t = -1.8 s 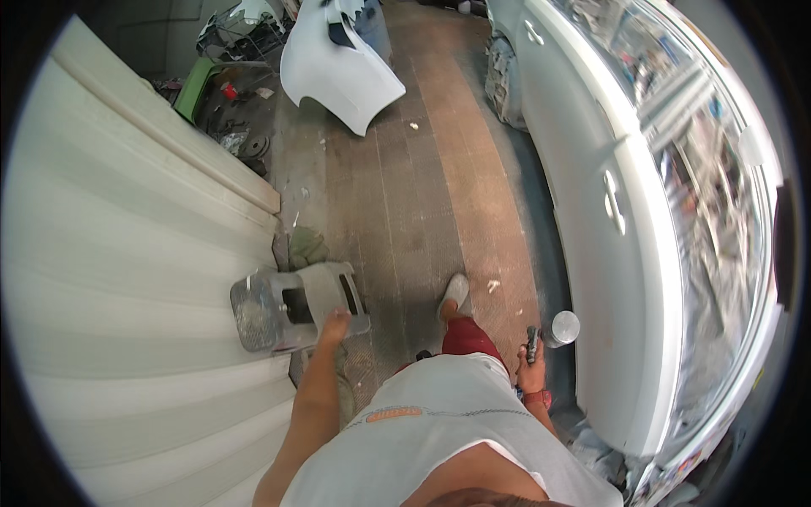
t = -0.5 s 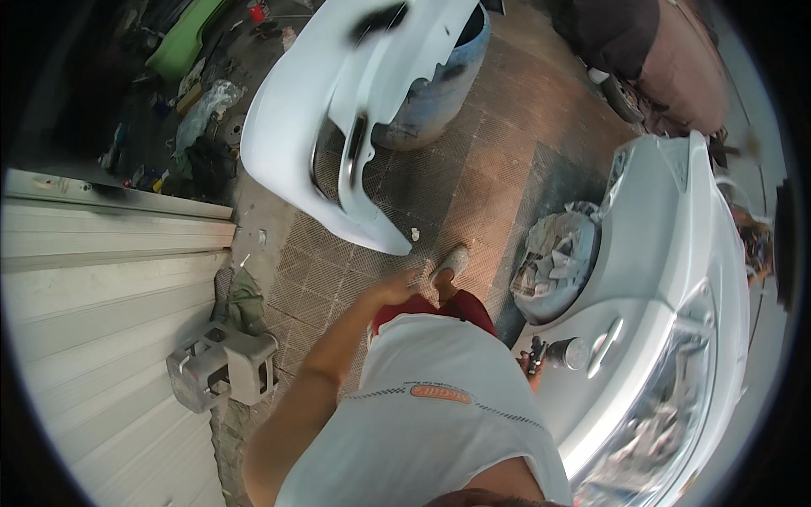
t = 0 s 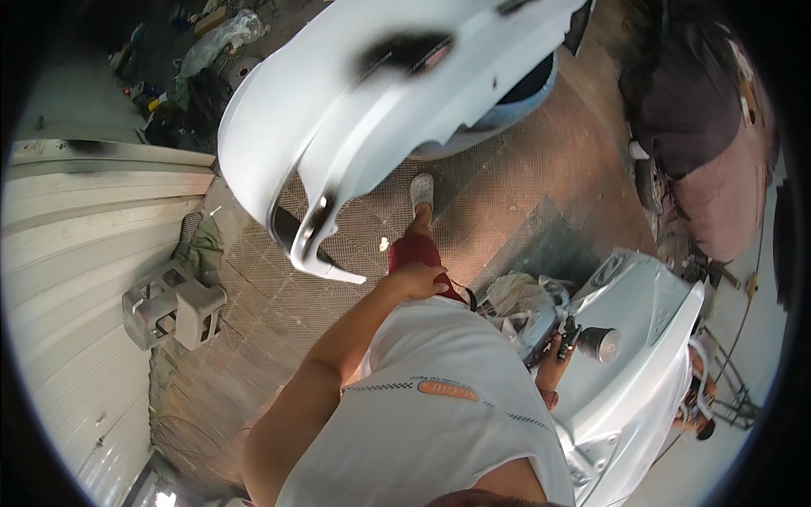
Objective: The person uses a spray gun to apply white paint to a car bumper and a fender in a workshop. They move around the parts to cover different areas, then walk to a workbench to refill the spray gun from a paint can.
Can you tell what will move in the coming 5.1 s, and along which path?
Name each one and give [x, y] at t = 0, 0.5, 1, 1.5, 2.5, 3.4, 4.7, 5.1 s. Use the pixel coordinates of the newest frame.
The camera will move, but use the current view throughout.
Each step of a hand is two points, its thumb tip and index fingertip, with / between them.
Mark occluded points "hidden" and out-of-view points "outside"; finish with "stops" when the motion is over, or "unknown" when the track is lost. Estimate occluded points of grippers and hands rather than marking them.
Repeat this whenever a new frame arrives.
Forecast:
metal spray gun with paint cup: [578, 341] [620, 243] [638, 186] [671, 138] outside outside outside outside
left hand: [448, 286]/[446, 268] [525, 208]/[523, 195] [543, 161]/[540, 153] [596, 151]/[583, 143] [653, 49]/[641, 34] [657, 1]/outside outside outside
right hand: [556, 337]/[571, 328] [594, 248]/[604, 242] [626, 190]/[626, 186] [677, 144]/[657, 135] outside/[642, 19] unknown

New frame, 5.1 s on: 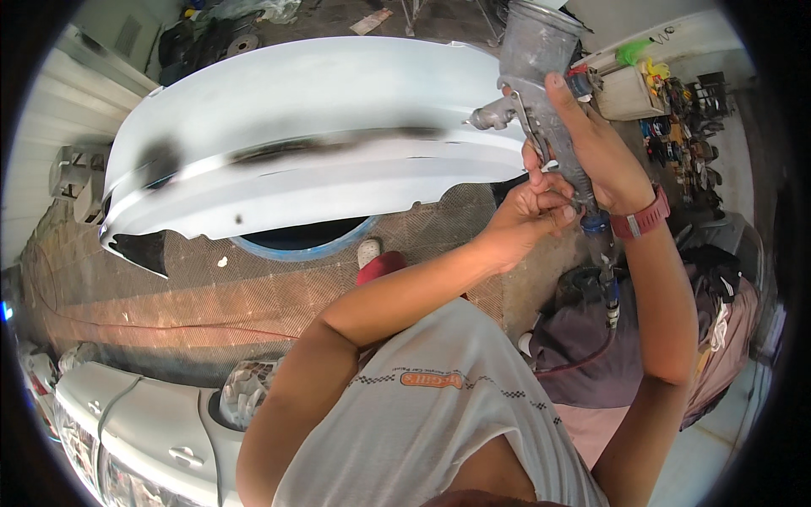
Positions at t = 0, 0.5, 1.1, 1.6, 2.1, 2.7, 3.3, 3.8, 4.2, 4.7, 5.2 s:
metal spray gun with paint cup: [536, 105] [483, 33] [406, 8] [436, 10] [445, 21] [550, 171] [560, 202] [578, 187] [574, 160] [583, 155] [601, 218]
left hand: [574, 213]/[567, 198] [512, 171]/[508, 136] [417, 285]/[417, 267] [352, 283]/[346, 280] [352, 281]/[347, 278] [343, 279]/[338, 279] [343, 276]/[340, 277] [346, 274]/[342, 272] [345, 270]/[341, 269] [345, 277]/[345, 278] [333, 275]/[333, 274]
right hand: [547, 75]/[528, 130] outside/[460, 48] outside/[377, 21] outside/[395, 17] outside/[414, 22] [566, 167]/[531, 194] [571, 213]/[535, 238] [596, 187]/[556, 216] [601, 144]/[551, 184] [601, 137]/[569, 176] [608, 220]/[577, 233]

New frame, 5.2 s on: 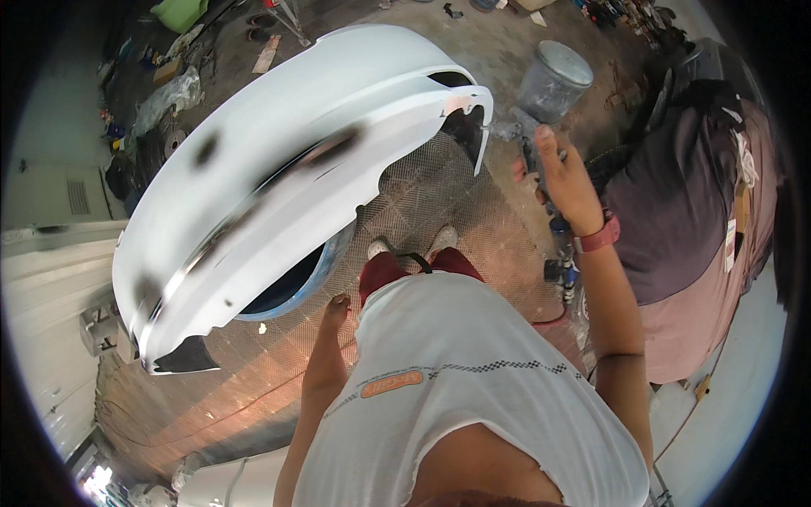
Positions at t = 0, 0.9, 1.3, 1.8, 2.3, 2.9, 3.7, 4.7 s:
metal spray gun with paint cup: [535, 124] [551, 126] [551, 102] [566, 91] [544, 75] [545, 72] [564, 124] [545, 146]
left hand: [349, 296]/[349, 294] [367, 283]/[368, 281] [365, 283]/[367, 278] [368, 281]/[368, 277] [367, 278]/[368, 276] [369, 286]/[367, 282] [362, 275]/[361, 275] [362, 277]/[363, 280]
right hand: [540, 124]/[520, 153] [560, 126]/[533, 143] [563, 93]/[534, 124] [570, 77]/[549, 108] [547, 52]/[529, 81] [545, 50]/[527, 76] [577, 118]/[545, 138] [551, 155]/[528, 159]

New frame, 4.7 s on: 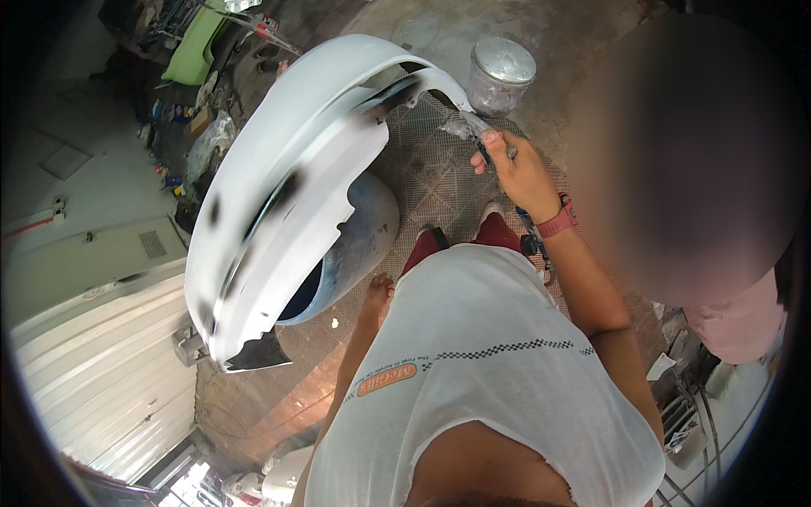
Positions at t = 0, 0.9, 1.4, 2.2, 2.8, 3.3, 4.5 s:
metal spray gun with paint cup: [484, 119] [464, 127] [444, 134] [433, 118] [405, 77] [483, 37] [521, 156]
right hand: [482, 132]/[477, 138] [457, 147]/[452, 135] [443, 151]/[434, 148] [428, 121]/[433, 141] [393, 51]/[414, 97] [461, 17]/[477, 54] [514, 177]/[514, 158]

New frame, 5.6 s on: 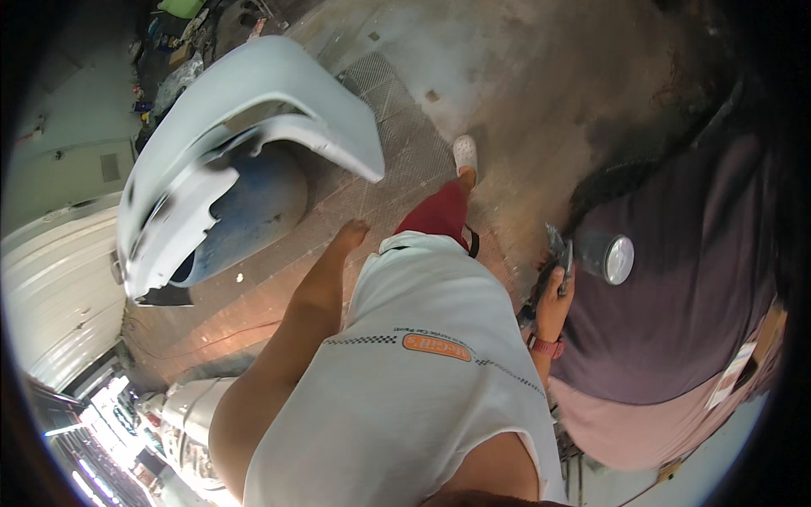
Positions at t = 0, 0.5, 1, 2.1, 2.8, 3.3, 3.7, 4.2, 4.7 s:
metal spray gun with paint cup: [575, 256] [675, 137] [660, 25] [534, 1] [365, 67] [355, 49] [361, 45] [369, 52] [353, 58]
left hand: [367, 232]/[367, 222] [482, 125]/[470, 133] [483, 179]/[477, 191] [449, 145]/[431, 178] [311, 147]/[298, 190] [328, 117]/[294, 168] [348, 161]/[326, 198] [356, 117]/[344, 127] [384, 149]/[369, 167]
right hand: [557, 267]/[559, 253] [661, 139]/[658, 135] [655, 38]/[649, 27] [551, 19]/[518, 4] [378, 75]/[361, 81] [371, 57]/[357, 62] [378, 52]/[363, 59] [386, 59]/[371, 66] [369, 66]/[352, 70]

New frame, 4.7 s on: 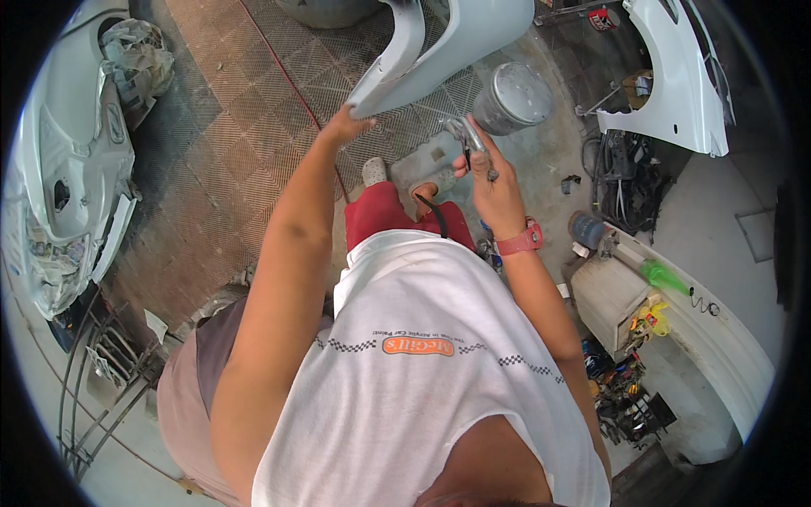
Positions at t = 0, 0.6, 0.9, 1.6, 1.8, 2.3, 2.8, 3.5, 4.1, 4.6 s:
metal spray gun with paint cup: [484, 128] [433, 108] [446, 99] [472, 88] [473, 86] [423, 97] [424, 102] [336, 151] stops
left hand: [377, 123]/[356, 104] [337, 240]/[325, 239] [340, 205]/[330, 201] [335, 212]/[326, 210] [336, 207]/[327, 205] [332, 208]/[323, 204] [326, 205]/[316, 200] [306, 220]/[297, 214] [305, 200]/[298, 189] [294, 206]/[286, 196]
right hand: [471, 149]/[469, 120] [414, 127]/[416, 114] [426, 115]/[430, 104] [449, 99]/[455, 88] [448, 96]/[455, 84] [404, 119]/[413, 106] [406, 127]/[413, 111] [328, 177]/[339, 150] stops

